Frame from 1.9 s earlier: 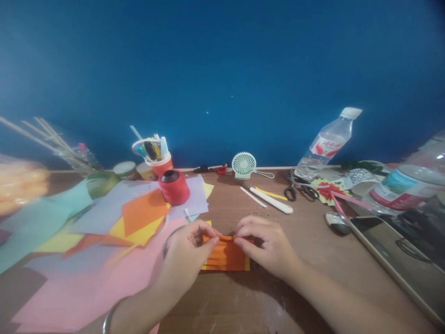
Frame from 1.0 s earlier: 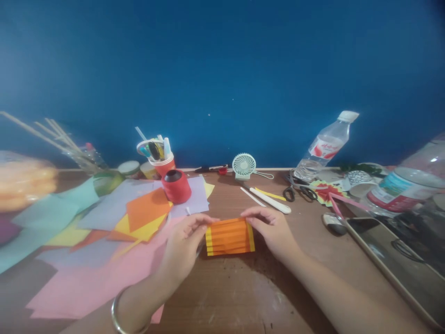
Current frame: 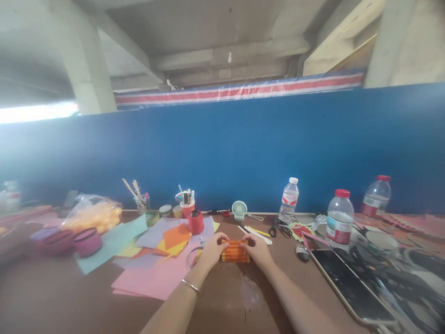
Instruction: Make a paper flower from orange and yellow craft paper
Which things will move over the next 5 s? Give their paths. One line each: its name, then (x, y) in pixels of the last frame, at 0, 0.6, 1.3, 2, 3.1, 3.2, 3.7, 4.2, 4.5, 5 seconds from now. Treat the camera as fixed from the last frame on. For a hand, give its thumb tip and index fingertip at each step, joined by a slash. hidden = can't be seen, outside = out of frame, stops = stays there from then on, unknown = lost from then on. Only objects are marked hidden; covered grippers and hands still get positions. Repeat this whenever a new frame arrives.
pleated orange and yellow paper: (235, 251) (240, 252) (240, 250) (238, 251) (237, 246) stops
left hand: (227, 244)/(229, 243) (231, 240)/(234, 242) (232, 240)/(232, 242) (232, 241)/(232, 241) (227, 232)/(229, 235) (228, 233)/(229, 236) (225, 237)/(229, 238) (230, 238)/(231, 236) (230, 236)/(231, 235) (230, 234)/(232, 236)
right hand: (244, 244)/(242, 242) (243, 241)/(242, 241) (247, 240)/(244, 236) (246, 242)/(243, 242) (245, 240)/(242, 236) (246, 238)/(243, 235) (249, 236)/(248, 237) (247, 239)/(246, 234) (247, 236)/(246, 234) (249, 235)/(248, 231)

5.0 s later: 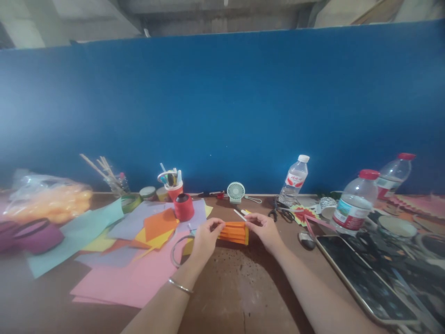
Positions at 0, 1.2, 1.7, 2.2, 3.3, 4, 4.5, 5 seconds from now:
pleated orange and yellow paper: (234, 233) (234, 236) (232, 234) (233, 235) (232, 239) (230, 244) stops
left hand: (223, 224)/(225, 225) (223, 223)/(225, 226) (221, 223)/(223, 225) (223, 224)/(225, 225) (226, 232)/(230, 232) (227, 235)/(230, 236) (226, 230)/(228, 228) (231, 236)/(235, 233)
right hand: (246, 223)/(244, 218) (243, 228)/(242, 227) (242, 228)/(242, 226) (245, 222)/(245, 218) (241, 228)/(239, 223) (242, 233)/(237, 229) (238, 234)/(235, 229) (239, 232)/(236, 224)

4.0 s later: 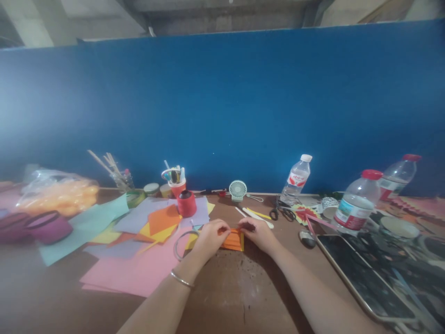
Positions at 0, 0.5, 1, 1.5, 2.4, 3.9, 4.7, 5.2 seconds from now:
right hand: (243, 230)/(238, 225) (239, 231)/(236, 226) (240, 229)/(237, 221) (241, 225)/(241, 219) (241, 226)/(240, 214) (243, 226)/(244, 222) (242, 236)/(238, 236) (243, 236)/(238, 238)

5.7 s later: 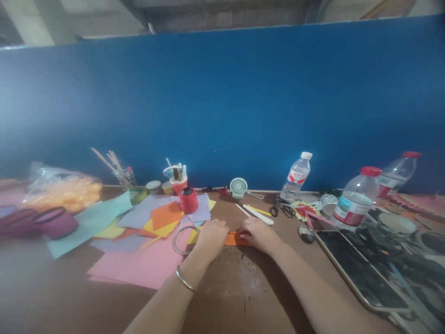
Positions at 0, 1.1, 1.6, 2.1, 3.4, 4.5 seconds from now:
pleated orange and yellow paper: (235, 239) (236, 241) (235, 241) (236, 240) (235, 238) (236, 230)
left hand: (227, 232)/(227, 236) (226, 235)/(226, 239) (227, 237)/(227, 239) (226, 237)/(226, 241) (233, 238)/(232, 238) (228, 227)/(230, 227)
right hand: (241, 236)/(239, 235) (245, 237)/(239, 239) (243, 239)/(241, 239) (245, 238)/(240, 241) (245, 237)/(241, 237) (247, 222)/(243, 221)

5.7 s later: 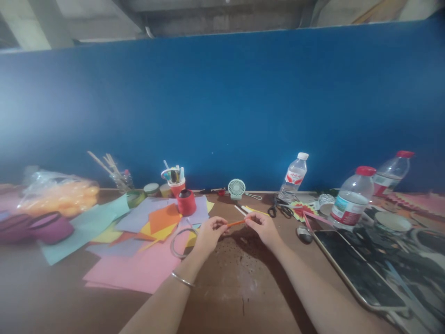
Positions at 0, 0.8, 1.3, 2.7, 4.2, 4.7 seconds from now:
left hand: (228, 226)/(227, 224) (231, 226)/(231, 226) (232, 230)/(234, 229) (228, 225)/(232, 225) (229, 226)/(228, 224) (229, 222)/(229, 222)
right hand: (246, 220)/(247, 221) (244, 216)/(244, 218) (251, 214)/(252, 217) (243, 224)/(241, 225) (231, 231)/(233, 229) (233, 223)/(232, 223)

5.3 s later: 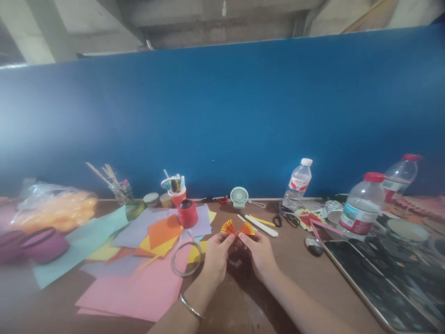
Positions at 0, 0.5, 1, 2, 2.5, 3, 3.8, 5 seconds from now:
left hand: (236, 234)/(236, 236) (235, 235)/(236, 235) (237, 236)/(238, 237) (237, 236)/(239, 232) (238, 237)/(239, 234) (235, 239)/(236, 234) (235, 239)/(238, 238) (231, 245)/(239, 243)

